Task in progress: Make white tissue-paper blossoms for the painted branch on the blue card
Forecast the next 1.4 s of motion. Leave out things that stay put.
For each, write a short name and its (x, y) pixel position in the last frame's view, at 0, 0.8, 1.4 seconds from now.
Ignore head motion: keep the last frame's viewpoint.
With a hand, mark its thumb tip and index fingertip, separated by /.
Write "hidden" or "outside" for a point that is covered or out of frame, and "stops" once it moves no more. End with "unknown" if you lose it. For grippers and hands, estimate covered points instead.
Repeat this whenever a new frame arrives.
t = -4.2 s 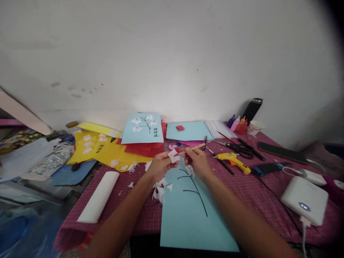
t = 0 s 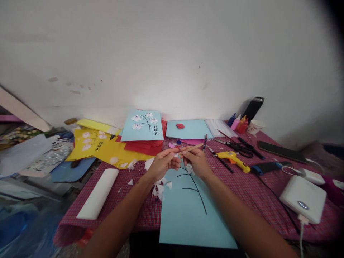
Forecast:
small white tissue-paper piece: (176, 156) (168, 164) hidden
thin wooden pencil-like stick: (192, 148) (185, 157) (185, 157)
left hand: (174, 153)/(178, 151) (167, 166)/(170, 160) (160, 170)/(163, 165)
right hand: (184, 151)/(182, 151) (177, 162)/(174, 160) (177, 162)/(175, 159)

